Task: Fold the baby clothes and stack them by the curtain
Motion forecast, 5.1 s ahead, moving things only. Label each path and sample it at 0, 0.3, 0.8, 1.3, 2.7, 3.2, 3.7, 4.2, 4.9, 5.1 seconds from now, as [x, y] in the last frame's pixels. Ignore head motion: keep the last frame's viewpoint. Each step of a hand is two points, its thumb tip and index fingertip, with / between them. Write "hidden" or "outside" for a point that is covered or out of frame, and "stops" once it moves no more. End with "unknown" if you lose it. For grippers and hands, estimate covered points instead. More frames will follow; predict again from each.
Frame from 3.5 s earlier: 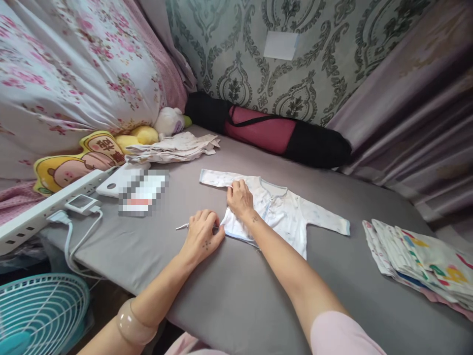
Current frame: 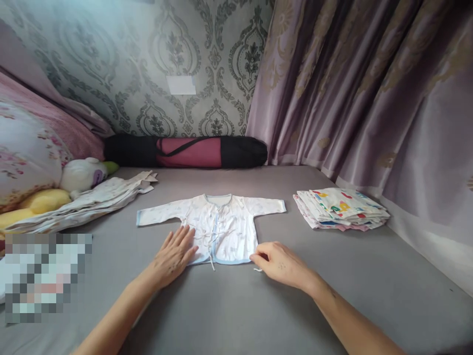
left hand: [194, 249]/[194, 230] [195, 253]/[194, 233] [205, 220]/[206, 221] [245, 209]/[244, 202] [253, 219]/[247, 200] [220, 189]/[223, 196] [216, 202]/[220, 193] [215, 206]/[219, 199] [214, 209]/[214, 200] [208, 205]/[209, 197]
right hand: [255, 255]/[267, 270] [248, 237]/[256, 249] [288, 203]/[283, 205] [279, 203]/[278, 205] [244, 184]/[242, 184] [235, 187]/[231, 187] [243, 192]/[238, 190] [223, 206]/[229, 196] [237, 205]/[241, 196] [233, 203]/[238, 194]

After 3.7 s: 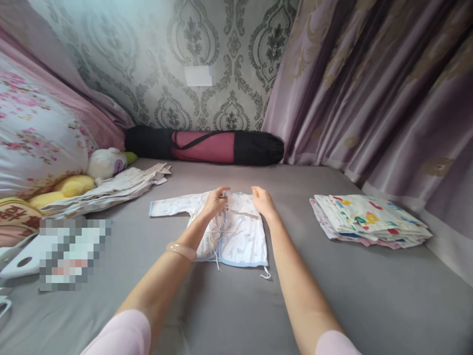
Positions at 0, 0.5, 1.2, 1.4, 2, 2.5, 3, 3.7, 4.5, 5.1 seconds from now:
white baby shirt with blue trim: [229, 228] [229, 228] [230, 227] [230, 227] [230, 227] [227, 226] [227, 225] [226, 223] [220, 224] [220, 230]
left hand: [226, 199]/[230, 190] [224, 202]/[229, 196] [223, 205]/[224, 197] [218, 201]/[220, 193] [156, 204]/[148, 206] [155, 205]/[151, 208] [156, 199]/[155, 199] [153, 199]/[155, 200] [154, 181]/[156, 189] [203, 173]/[202, 182]
right hand: [254, 191]/[250, 188] [233, 204]/[239, 194] [247, 204]/[253, 195] [243, 201]/[249, 192] [227, 200]/[231, 190] [215, 204]/[221, 193] [191, 202]/[202, 193] [192, 205]/[201, 194] [184, 208]/[198, 194] [236, 191]/[231, 191]

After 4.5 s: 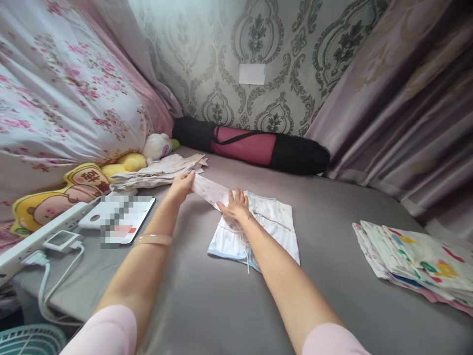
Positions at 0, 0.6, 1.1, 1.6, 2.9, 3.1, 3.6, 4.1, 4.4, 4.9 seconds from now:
left hand: [197, 171]/[197, 179] [245, 173]/[242, 182] [228, 189]/[234, 185] [239, 203]/[241, 197] [255, 215]/[261, 205] [255, 215]/[260, 204] [249, 251]/[255, 231] [217, 268]/[226, 248] [209, 262]/[218, 251] [207, 254]/[222, 249]
right hand: [218, 202]/[231, 191] [272, 197]/[266, 196] [276, 203]/[270, 199] [249, 212]/[250, 202] [267, 215]/[261, 204] [267, 215]/[262, 204] [265, 254]/[258, 232] [297, 307]/[281, 279] [306, 300]/[304, 306] [307, 288]/[293, 281]

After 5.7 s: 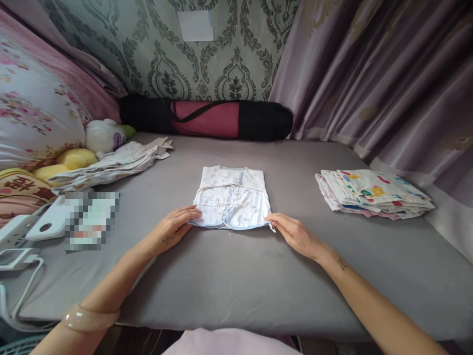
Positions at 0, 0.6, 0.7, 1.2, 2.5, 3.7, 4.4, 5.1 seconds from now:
left hand: [192, 223]/[202, 218] [189, 227]/[204, 222] [187, 237]/[204, 232] [191, 206]/[196, 207] [203, 187]/[200, 185] [229, 209]/[229, 190] [213, 204]/[212, 192] [209, 205]/[208, 192]
right hand: [276, 227]/[263, 222] [281, 230]/[266, 231] [285, 239]/[269, 241] [276, 214]/[273, 212] [270, 190]/[264, 191] [236, 210]/[231, 192] [247, 198]/[247, 183] [241, 199]/[239, 187]

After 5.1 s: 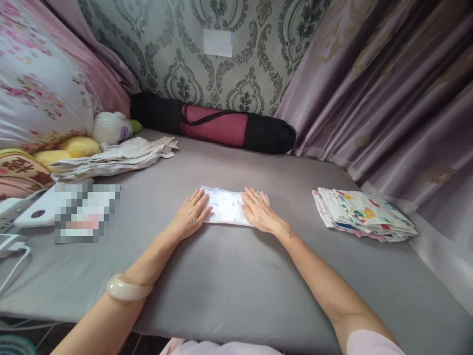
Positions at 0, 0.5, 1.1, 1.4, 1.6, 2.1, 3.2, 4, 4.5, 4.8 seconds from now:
left hand: [210, 209]/[209, 196] [208, 207]/[210, 195] [194, 200]/[201, 191] [186, 198]/[195, 191] [185, 198]/[194, 191] [191, 199]/[198, 191] [226, 203]/[223, 192] [215, 198]/[211, 188] [207, 192]/[206, 191] [207, 190]/[206, 187]
right hand: [243, 206]/[241, 194] [232, 208]/[228, 197] [216, 205]/[215, 193] [207, 204]/[209, 191] [203, 201]/[206, 188] [206, 202]/[208, 187] [237, 207]/[239, 194] [250, 202]/[255, 192] [261, 198]/[256, 193] [260, 198]/[256, 195]

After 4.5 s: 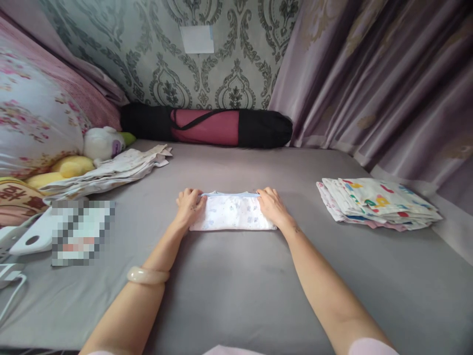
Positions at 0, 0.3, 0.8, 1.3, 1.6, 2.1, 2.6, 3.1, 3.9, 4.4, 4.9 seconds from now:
white baby shirt with blue trim: [233, 211] [233, 211] [234, 211] [236, 204] [233, 180] [233, 207] stops
left hand: [204, 197]/[203, 195] [202, 195]/[203, 192] [205, 198]/[204, 196] [202, 190]/[198, 187] [193, 185]/[198, 179] [192, 207]/[204, 212] [230, 204]/[233, 192] [230, 205]/[229, 193] [224, 202]/[223, 191] [215, 200]/[211, 190] [210, 199]/[203, 188]
right hand: [261, 197]/[255, 193] [260, 197]/[256, 194] [258, 197]/[253, 191] [270, 196]/[264, 193] [277, 184]/[266, 183] [264, 217]/[267, 223] [239, 205]/[233, 191] [236, 209]/[232, 194] [246, 203]/[250, 190] [253, 201]/[259, 190] [260, 197]/[262, 187]

